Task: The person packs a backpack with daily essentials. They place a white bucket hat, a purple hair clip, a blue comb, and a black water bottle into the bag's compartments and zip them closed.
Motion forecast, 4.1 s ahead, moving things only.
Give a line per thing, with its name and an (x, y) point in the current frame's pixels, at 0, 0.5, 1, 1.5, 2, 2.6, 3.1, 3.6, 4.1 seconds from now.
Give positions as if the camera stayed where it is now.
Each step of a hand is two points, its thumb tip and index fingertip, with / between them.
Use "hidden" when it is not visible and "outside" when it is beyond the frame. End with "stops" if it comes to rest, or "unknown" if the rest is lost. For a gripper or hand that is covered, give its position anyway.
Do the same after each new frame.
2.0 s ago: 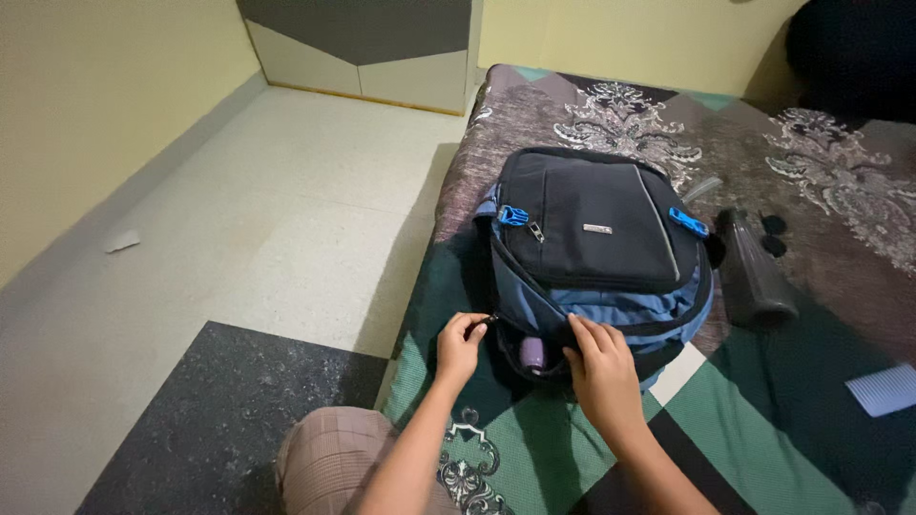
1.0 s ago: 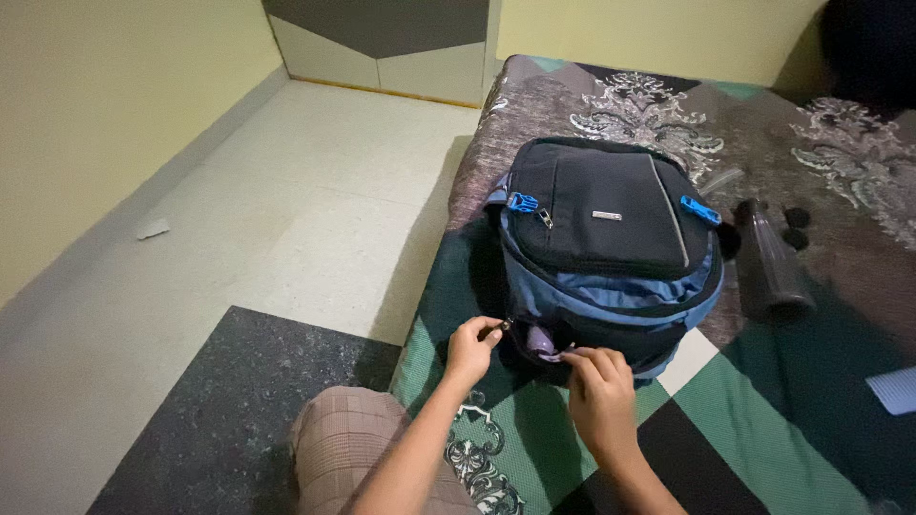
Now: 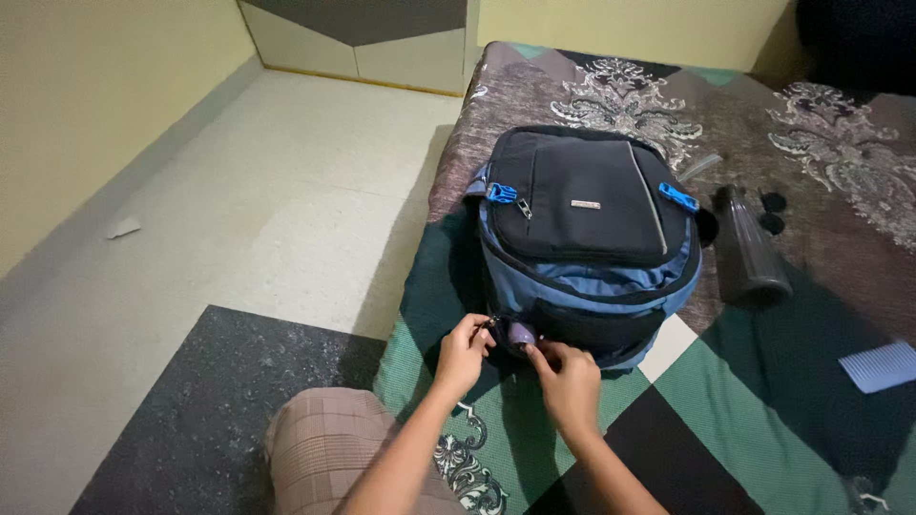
left hand: (486, 331)/(488, 323) (493, 324)/(491, 332) (503, 314)/(498, 330) (511, 315)/(501, 333) (506, 312)/(499, 340) (508, 312)/(505, 332) (506, 315)/(502, 334) (494, 322)/(494, 331) (505, 336)/(500, 341)

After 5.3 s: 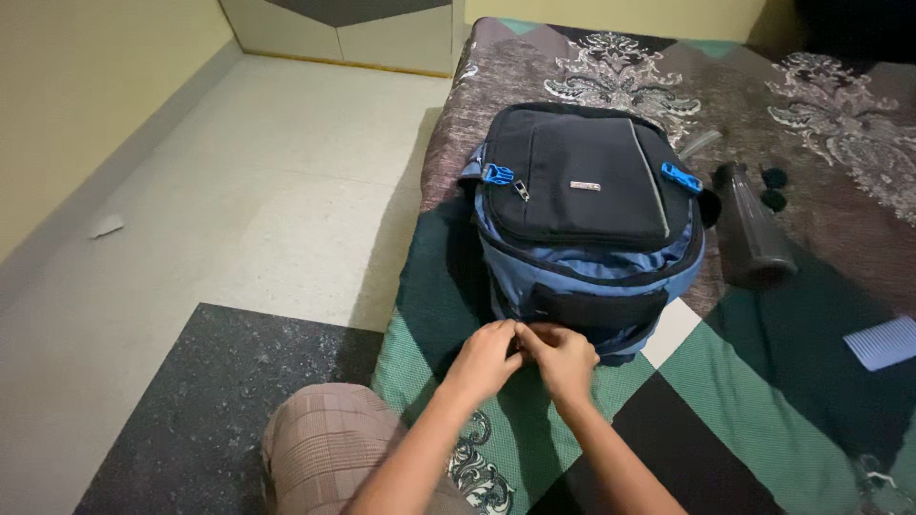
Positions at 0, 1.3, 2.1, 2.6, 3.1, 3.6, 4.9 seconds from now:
left hand: (523, 351)/(514, 338) (512, 324)/(505, 314) (515, 321)/(507, 314) (513, 319)/(506, 313) (513, 319)/(505, 311) (512, 320)/(505, 314) (572, 344)/(573, 334)
right hand: (522, 328)/(528, 330) (529, 332)/(535, 333) (543, 337)/(551, 339) (558, 340)/(567, 339) (562, 341)/(572, 343) (601, 347)/(610, 346) (596, 354)/(605, 353)

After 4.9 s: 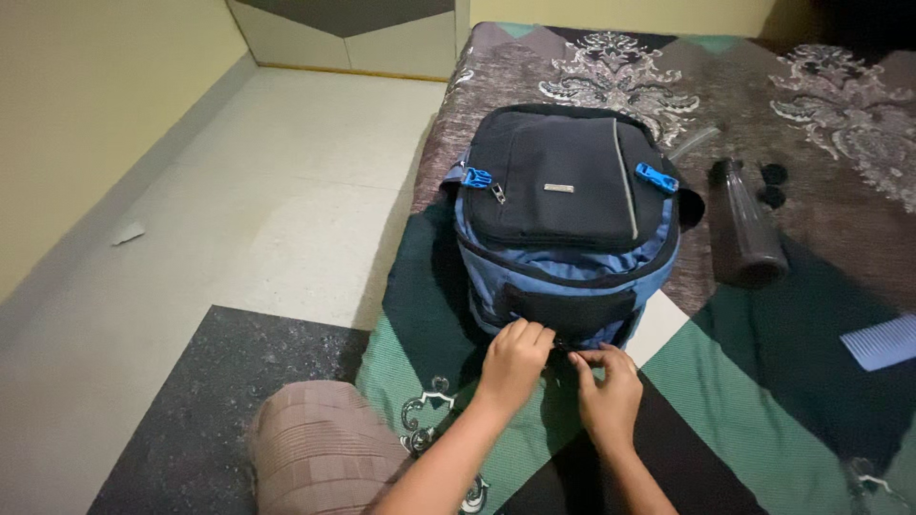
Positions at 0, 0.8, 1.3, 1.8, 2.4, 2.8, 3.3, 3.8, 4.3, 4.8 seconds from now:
left hand: (547, 346)/(548, 336) (546, 346)/(545, 341) (545, 347)/(543, 342) (545, 346)/(542, 341) (544, 349)/(542, 345) (569, 355)/(576, 340) (587, 344)/(586, 341) stops
right hand: (575, 356)/(585, 356) (576, 358)/(587, 359) (577, 356)/(587, 356) (580, 356)/(590, 359) (617, 352)/(629, 354) (621, 351)/(628, 356) (612, 348)/(618, 351) (617, 343)/(625, 343) (620, 344)/(625, 342) (618, 355)/(621, 357)

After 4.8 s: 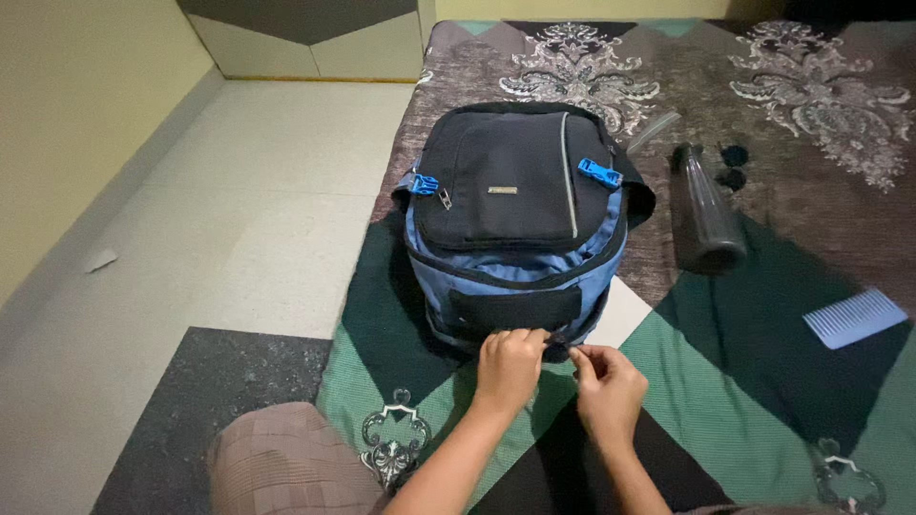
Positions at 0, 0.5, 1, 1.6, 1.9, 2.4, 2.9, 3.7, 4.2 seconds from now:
left hand: (542, 345)/(542, 337) (542, 345)/(542, 342) (543, 346)/(541, 342) (568, 347)/(579, 316) (576, 331)/(575, 323) (580, 332)/(579, 330) (575, 355)/(578, 337) (611, 306)/(607, 296) (608, 303)/(601, 305)
right hand: (576, 353)/(580, 355) (593, 338)/(599, 340) (610, 319)/(618, 321) (606, 323)/(607, 323) (606, 324)/(606, 322) (616, 309)/(622, 313) (625, 294)/(632, 294) stops

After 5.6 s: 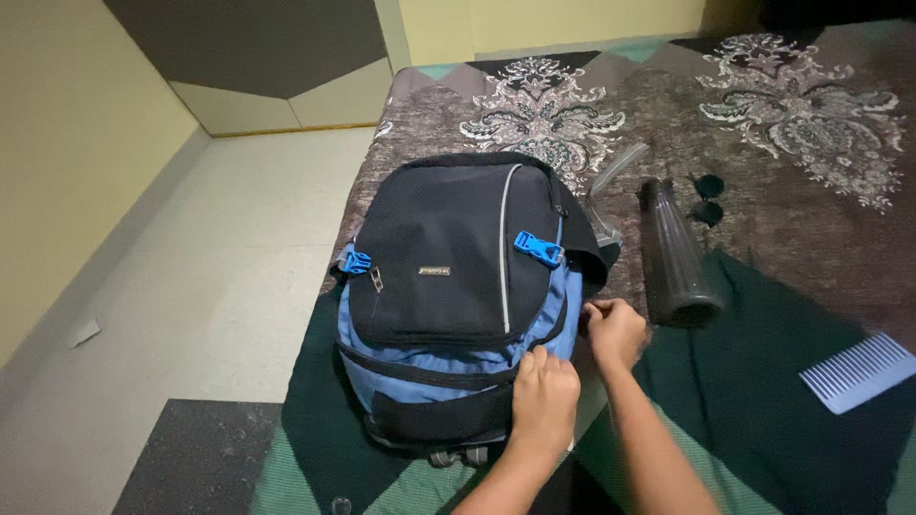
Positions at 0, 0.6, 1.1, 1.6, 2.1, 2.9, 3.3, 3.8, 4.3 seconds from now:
left hand: (562, 381)/(560, 376) (563, 383)/(564, 378) (575, 385)/(574, 383) (575, 402)/(574, 388) (591, 422)/(596, 375) (670, 428)/(688, 382) (720, 454)/(723, 381) (756, 427)/(767, 369) (759, 413)/(806, 359)
right hand: (590, 306)/(599, 305) (581, 332)/(593, 311) (589, 377)/(600, 340) (605, 422)/(626, 378) (637, 443)/(671, 390) (747, 435)/(816, 397) (751, 415)/(825, 393) (801, 423)/(852, 410) (823, 404)/(870, 404)

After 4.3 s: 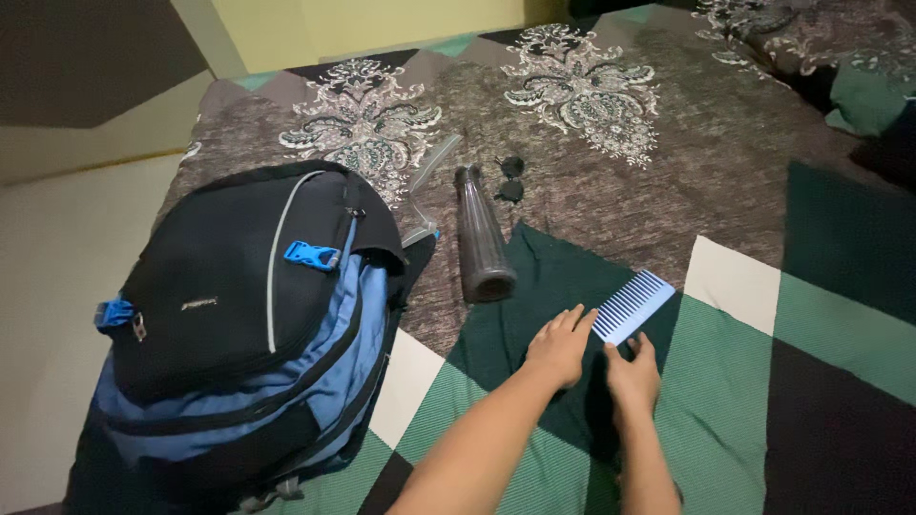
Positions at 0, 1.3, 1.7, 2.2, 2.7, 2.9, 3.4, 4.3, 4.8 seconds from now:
blue comb: (633, 308) (625, 325) (599, 339) (574, 364) (555, 377) (548, 383) (513, 405) (420, 396) (288, 397)
left hand: (565, 365)/(592, 310) (566, 386)/(584, 342) (538, 409)/(559, 363) (522, 441)/(540, 393) (501, 472)/(521, 419) (492, 484)/(512, 425) (489, 495)/(481, 428) (408, 463)/(417, 399) (300, 456)/(305, 392)
right hand: (609, 345)/(644, 335) (606, 353)/(616, 353) (584, 369)/(583, 371) (568, 392)/(563, 394) (557, 406)/(552, 407) (550, 413)/(545, 415) (521, 430)/(520, 432) (428, 415)/(443, 419) (295, 432)/(324, 420)

